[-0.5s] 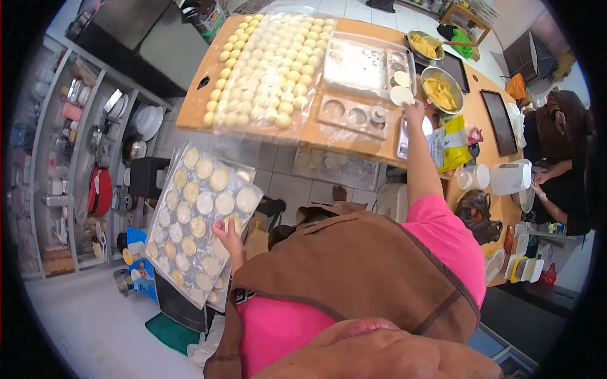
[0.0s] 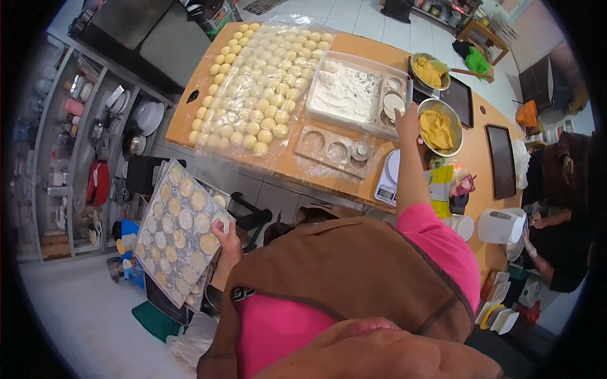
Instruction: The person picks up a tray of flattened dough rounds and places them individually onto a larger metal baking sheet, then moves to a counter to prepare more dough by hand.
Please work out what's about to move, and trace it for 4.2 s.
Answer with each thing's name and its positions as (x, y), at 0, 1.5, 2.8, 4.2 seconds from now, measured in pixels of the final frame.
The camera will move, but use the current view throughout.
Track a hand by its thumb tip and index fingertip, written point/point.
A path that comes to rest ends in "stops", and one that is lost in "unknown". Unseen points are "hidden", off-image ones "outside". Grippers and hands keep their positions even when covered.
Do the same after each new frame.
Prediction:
floured dough ball: (327, 79) (340, 108) (332, 150) hidden
small round dough press: (360, 151) (360, 151) hidden (337, 148)
left hand: (231, 218)/(217, 216) (303, 172)/(297, 150) (314, 163)/(329, 137) (315, 160)/(329, 138)
right hand: (396, 108)/(410, 102) (342, 110)/(341, 102) (343, 152)/(342, 147) (343, 150)/(342, 147)

